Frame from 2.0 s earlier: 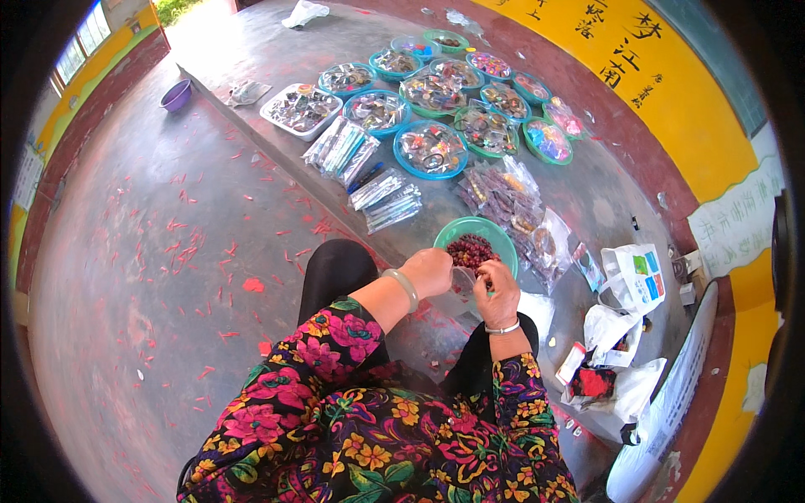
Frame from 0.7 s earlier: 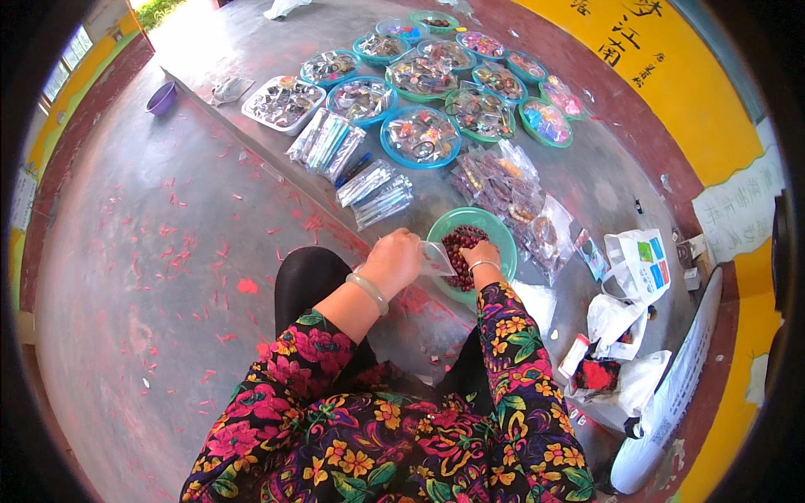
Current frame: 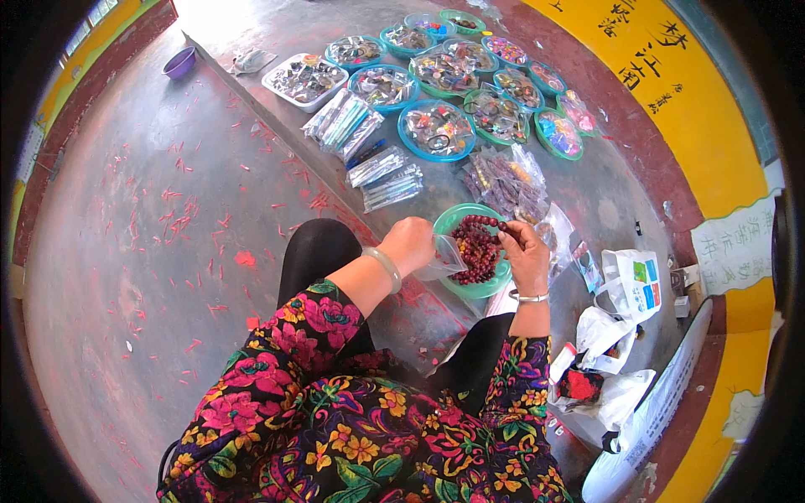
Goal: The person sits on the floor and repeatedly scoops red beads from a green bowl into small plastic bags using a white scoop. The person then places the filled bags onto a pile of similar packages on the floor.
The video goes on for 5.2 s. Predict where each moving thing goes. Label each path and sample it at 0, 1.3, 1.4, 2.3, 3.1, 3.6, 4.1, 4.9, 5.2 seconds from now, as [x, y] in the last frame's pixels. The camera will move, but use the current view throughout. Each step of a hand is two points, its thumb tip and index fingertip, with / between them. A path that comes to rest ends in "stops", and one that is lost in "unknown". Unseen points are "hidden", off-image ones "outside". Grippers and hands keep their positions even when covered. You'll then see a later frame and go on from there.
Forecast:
clear zip bag: [443, 258] [467, 259] [475, 257] [517, 241] [546, 227] [546, 227] [533, 230] [545, 214] [545, 214]
dark red bead bracelet: [481, 230] [460, 278] [460, 283] [503, 261] hidden hidden hidden hidden hidden
left hand: [431, 238]/[424, 241] [448, 217]/[451, 227] [450, 214]/[452, 224] [450, 243]/[447, 248] [455, 252]/[452, 256] [451, 254]/[447, 256] stops
right hand: [500, 236]/[503, 229] [465, 286]/[463, 273] [470, 280]/[469, 268] [523, 260]/[519, 253] [534, 290]/[530, 291] [534, 266]/[539, 265] [541, 241]/[537, 244] [548, 251]/[545, 249] [518, 314]/[517, 314]

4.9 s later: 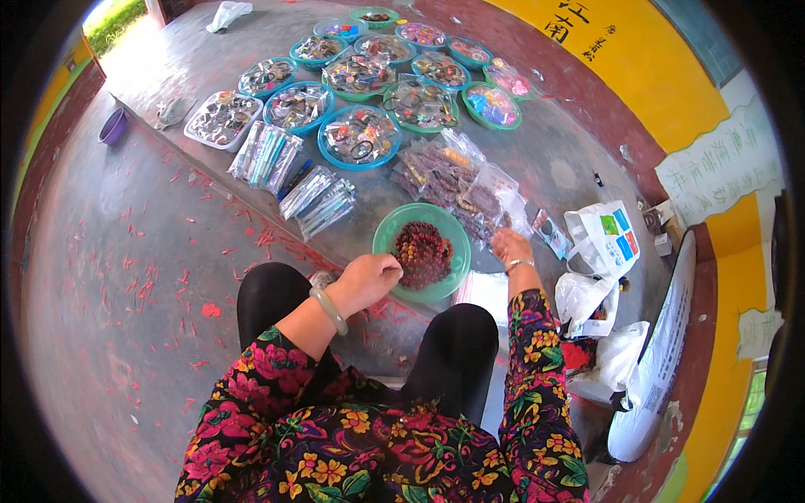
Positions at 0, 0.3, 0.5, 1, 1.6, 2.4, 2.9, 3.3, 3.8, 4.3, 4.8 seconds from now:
clear zip bag: hidden hidden hidden hidden [518, 286] [391, 238] [393, 244] [386, 244] [406, 242] [401, 268] [405, 279]
left hand: [399, 272]/[397, 270] [396, 272]/[393, 271] [395, 274]/[391, 271] [401, 276]/[397, 278] [403, 271]/[399, 269] [400, 261]/[403, 263] [402, 264]/[406, 267] [402, 270]/[403, 273] [398, 266]/[396, 269] [392, 272]/[396, 244] [382, 271]/[392, 264]
right hand: [506, 232]/[503, 230] [492, 301]/[491, 301] [475, 314]/[484, 310] [473, 302]/[475, 306] [515, 296]/[513, 295] [404, 271]/[410, 267] [408, 271]/[412, 269] [417, 268]/[414, 269] [429, 261]/[426, 264] [412, 278]/[417, 278] [423, 281]/[425, 272]

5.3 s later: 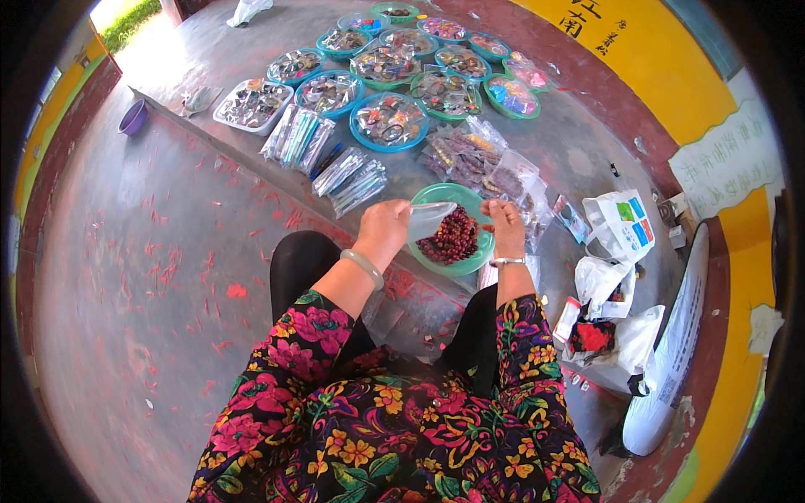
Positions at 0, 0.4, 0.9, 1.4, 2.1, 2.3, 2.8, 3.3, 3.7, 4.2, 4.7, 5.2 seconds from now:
clear zip bag: [429, 220] [427, 206] [423, 212] [423, 244] [432, 243] [435, 238] [439, 229] [435, 202] [464, 201] [511, 187] stops
dark red bead bracelet: hidden [455, 229] [460, 221] [459, 224] [434, 237] [435, 245] [442, 247] [439, 228] [462, 228] hidden hidden hidden
left hand: [409, 210]/[409, 207] [407, 202]/[405, 200] [401, 207]/[402, 207] [413, 228]/[411, 232] [423, 229]/[422, 231] [423, 228]/[422, 230] [413, 200]/[422, 201] [425, 225]/[426, 225] [415, 220]/[411, 218] [427, 228]/[424, 228] [400, 191]/[405, 201] [367, 192]/[374, 203]
right hand: [481, 211]/[480, 208] [451, 238]/[453, 231] [468, 219]/[468, 213] [472, 227]/[469, 212] [447, 243]/[441, 229] [449, 237]/[443, 220] [458, 259]/[447, 237] [460, 226]/[453, 219] [476, 216]/[472, 216] [527, 186]/[522, 189] [438, 234]/[435, 240] [406, 320]/[405, 317]

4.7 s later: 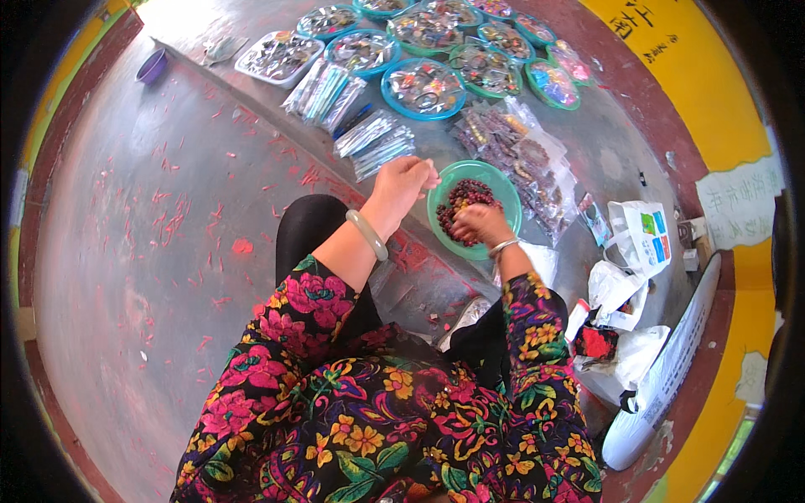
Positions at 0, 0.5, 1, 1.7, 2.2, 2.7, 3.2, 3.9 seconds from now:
clear zip bag: [405, 296] [405, 296] [405, 296] [395, 290] [391, 267] [433, 200] [487, 273] [473, 248]
left hand: [430, 164]/[434, 175] [394, 161]/[401, 173] [401, 169]/[412, 182] [398, 167]/[412, 181] [394, 166]/[406, 177] [406, 160]/[411, 164] [449, 194]/[462, 213] [466, 245]/[473, 226]
right hand: [461, 213]/[457, 219] [413, 296]/[412, 292] [405, 302]/[409, 302] [404, 294]/[407, 298] [396, 289]/[397, 290] [470, 227]/[456, 213] [523, 283]/[501, 245] [484, 232]/[471, 231]

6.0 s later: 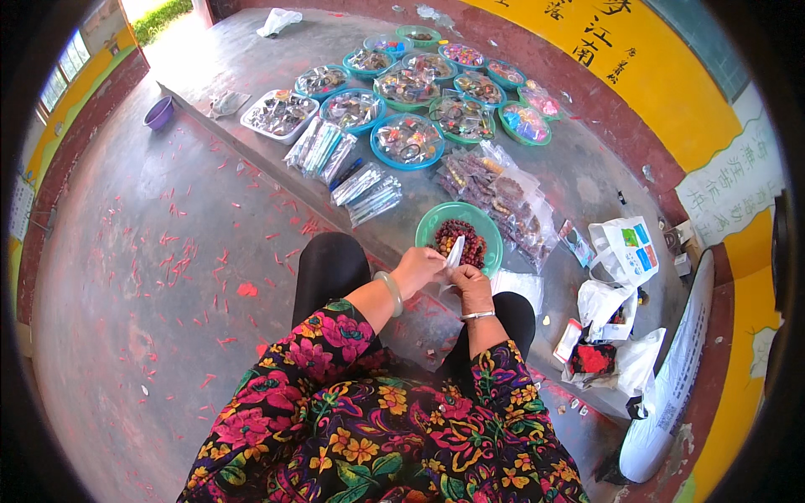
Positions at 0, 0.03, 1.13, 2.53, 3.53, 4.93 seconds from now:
clear zip bag: [453, 259] [453, 259] [441, 267] [443, 248] [436, 270] [453, 282]
dark red bead bracelet: hidden hidden hidden [467, 253] [454, 263] [462, 279]
left hand: [446, 260]/[447, 265] [445, 260]/[446, 264] [433, 258]/[437, 249] [433, 250]/[424, 257] [432, 251]/[428, 249] [451, 268]/[442, 271]
right hand: [449, 270]/[450, 275] [451, 270]/[452, 274] [458, 277]/[463, 271] [461, 265]/[461, 268] [472, 265]/[465, 259] [457, 284]/[460, 272]

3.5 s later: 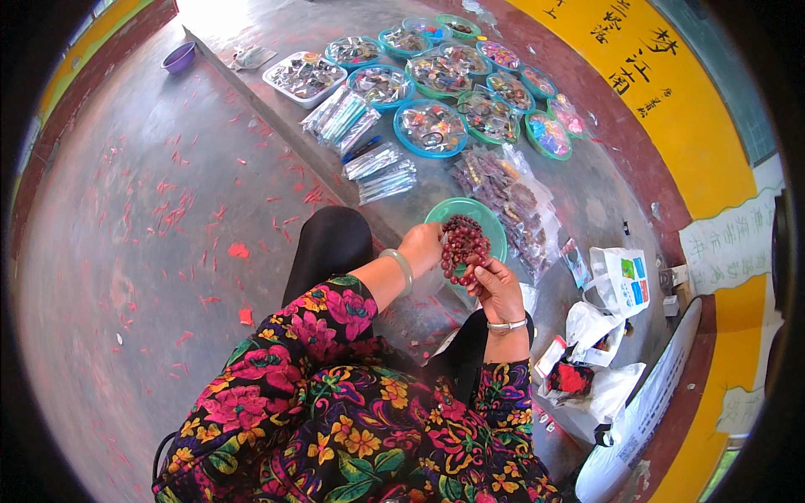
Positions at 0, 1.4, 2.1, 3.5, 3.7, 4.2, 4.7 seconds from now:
clear zip bag: [440, 264] [455, 279] [471, 265] [471, 240] [468, 243] [456, 245] [452, 248]
dark red bead bracelet: [463, 262] [464, 278] [466, 283] [461, 270] [460, 271] [453, 272] [452, 283]
left hand: [440, 244]/[436, 241] [456, 265]/[446, 266] [459, 231]/[460, 242] [453, 252]/[458, 243] [460, 255]/[461, 254] [460, 258]/[461, 254] [448, 215]/[458, 218]
right hand: [481, 266]/[474, 259] [458, 281]/[464, 270] [466, 292]/[473, 258] [475, 268]/[477, 252] [476, 268]/[479, 253] [472, 269]/[472, 255] [468, 274]/[465, 263]

